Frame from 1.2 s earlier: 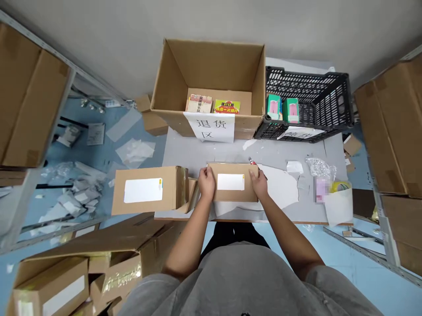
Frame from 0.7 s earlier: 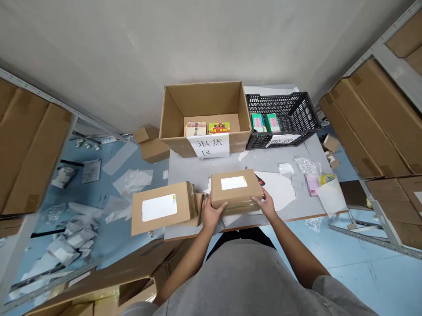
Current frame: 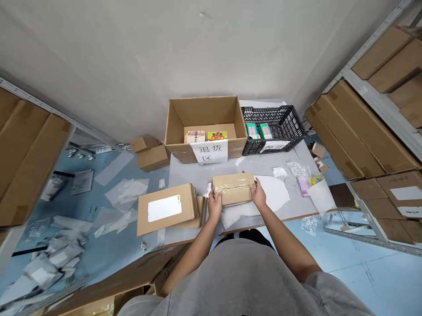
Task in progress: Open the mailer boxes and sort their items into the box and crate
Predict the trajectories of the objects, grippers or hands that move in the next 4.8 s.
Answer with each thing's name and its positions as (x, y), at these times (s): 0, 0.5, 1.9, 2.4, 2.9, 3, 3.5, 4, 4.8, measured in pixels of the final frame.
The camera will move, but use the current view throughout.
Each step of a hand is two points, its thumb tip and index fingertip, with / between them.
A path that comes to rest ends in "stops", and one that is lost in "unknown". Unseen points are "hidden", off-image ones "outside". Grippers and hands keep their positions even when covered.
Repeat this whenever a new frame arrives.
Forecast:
red and black utility knife: (255, 179) (255, 179) (255, 179) (255, 179) (255, 179) (255, 179) (255, 179) (251, 179) (250, 172)
left hand: (220, 191)/(215, 186) (241, 198)/(234, 183) (224, 185)/(210, 182) (222, 192)/(212, 187) (236, 188)/(235, 181) (234, 189)/(223, 180) (235, 186)/(227, 167) (232, 182)/(213, 170) (225, 178)/(211, 168)
right hand: (250, 184)/(254, 178) (250, 182)/(247, 181) (247, 178)/(248, 174) (248, 183)/(248, 179) (246, 179)/(242, 176) (246, 180)/(242, 176) (246, 187)/(249, 181) (253, 178)/(253, 180) (249, 178)/(251, 175)

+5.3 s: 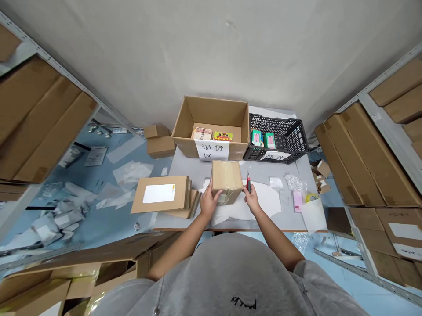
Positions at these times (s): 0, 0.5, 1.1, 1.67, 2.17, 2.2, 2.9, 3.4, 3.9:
taped cardboard mailer box: (227, 180) (226, 189) (224, 191) (224, 190) (225, 190) (225, 190) (227, 191) (226, 191) (231, 190)
red and black utility knife: (249, 183) (238, 176) (227, 178) (222, 179) (223, 181) (223, 182) (229, 207) (231, 208) (242, 204)
left hand: (220, 189)/(213, 178) (218, 176)/(208, 171) (217, 177)/(215, 169) (219, 177)/(216, 169) (219, 177)/(216, 169) (219, 177)/(216, 168) (219, 177)/(216, 168) (227, 186)/(236, 178) (234, 184)/(237, 173)
right hand: (244, 186)/(244, 187) (236, 174)/(235, 178) (228, 179)/(227, 180) (220, 178)/(225, 180) (224, 188)/(228, 185) (224, 188)/(228, 185) (236, 215)/(235, 209) (234, 217)/(236, 210) (246, 212)/(245, 204)

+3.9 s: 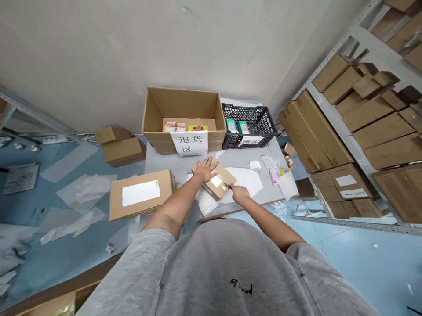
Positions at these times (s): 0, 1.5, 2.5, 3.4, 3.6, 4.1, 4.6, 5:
taped cardboard mailer box: (216, 178) (212, 183) stops
red and black utility knife: (229, 186) (235, 173) (231, 181) (229, 180) (230, 180) (233, 183) (228, 166) (228, 166)
left hand: (218, 172)/(218, 162) (221, 177)/(215, 168) (220, 175)/(215, 165) (220, 172)/(214, 165) (219, 171)/(214, 165) (220, 173)/(215, 165) (223, 178)/(219, 173) (228, 176)/(222, 174)
right hand: (234, 194)/(231, 187) (227, 181)/(232, 175) (229, 176)/(228, 179) (226, 174)/(225, 177) (226, 174)/(226, 178) (228, 177)/(229, 181) (222, 171)/(227, 168) (222, 172)/(227, 169)

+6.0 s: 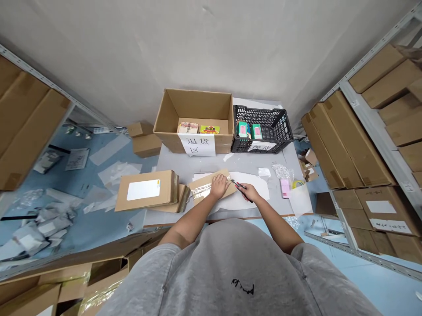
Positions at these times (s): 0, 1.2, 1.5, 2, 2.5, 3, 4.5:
taped cardboard mailer box: (212, 188) (213, 186) (215, 182) (214, 180) (212, 178) (213, 180) (210, 182)
red and black utility knife: (241, 189) (229, 171) (235, 177) (236, 170) (236, 173) (238, 169) (230, 178)
left hand: (230, 181)/(227, 181) (211, 172)/(198, 167) (205, 171)/(194, 168) (206, 183)/(196, 174) (221, 177)/(219, 165) (222, 176)/(218, 165) (224, 171)/(223, 164)
right hand: (237, 185)/(236, 187) (224, 173)/(226, 170) (233, 181)/(234, 176) (229, 173)/(233, 167) (226, 180)/(234, 174) (231, 175)/(237, 170) (228, 175)/(227, 176)

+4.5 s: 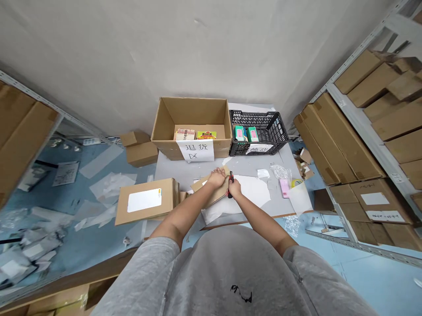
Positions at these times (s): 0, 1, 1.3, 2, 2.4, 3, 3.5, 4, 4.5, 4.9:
red and black utility knife: (231, 183) (233, 168) (236, 172) (241, 176) (240, 185) (241, 186) (241, 187) (243, 189) (240, 186) (240, 187)
left hand: (224, 176)/(223, 168) (232, 180)/(227, 179) (232, 180)/(228, 180) (231, 182)/(229, 182) stops
right hand: (229, 179)/(228, 181) (227, 175)/(233, 172) (229, 177)/(235, 176) (237, 175)/(236, 177) (240, 187)/(238, 181) stops

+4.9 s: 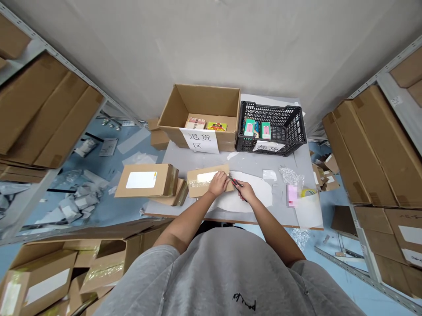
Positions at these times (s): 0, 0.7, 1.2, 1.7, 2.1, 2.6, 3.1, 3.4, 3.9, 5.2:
taped cardboard mailer box: (209, 181) (208, 182) (207, 181) (208, 180) (207, 178) (207, 180) (209, 180) (210, 177) (213, 200) (211, 179)
left hand: (229, 179)/(228, 181) (229, 180)/(229, 183) (229, 181)/(228, 184) (228, 179)/(225, 179) (227, 180)/(226, 181) (219, 182)/(218, 175) (207, 193)/(203, 178) (207, 185)/(202, 174) (212, 184)/(204, 187) (203, 177)/(189, 170)
right hand: (236, 186)/(234, 181) (236, 187)/(234, 182) (236, 186)/(234, 182) (234, 184)/(233, 180) (234, 183)/(232, 179) (241, 184)/(241, 179) (236, 190)/(237, 175) (225, 189)/(232, 175) (224, 204)/(233, 186) (233, 174)/(232, 171)

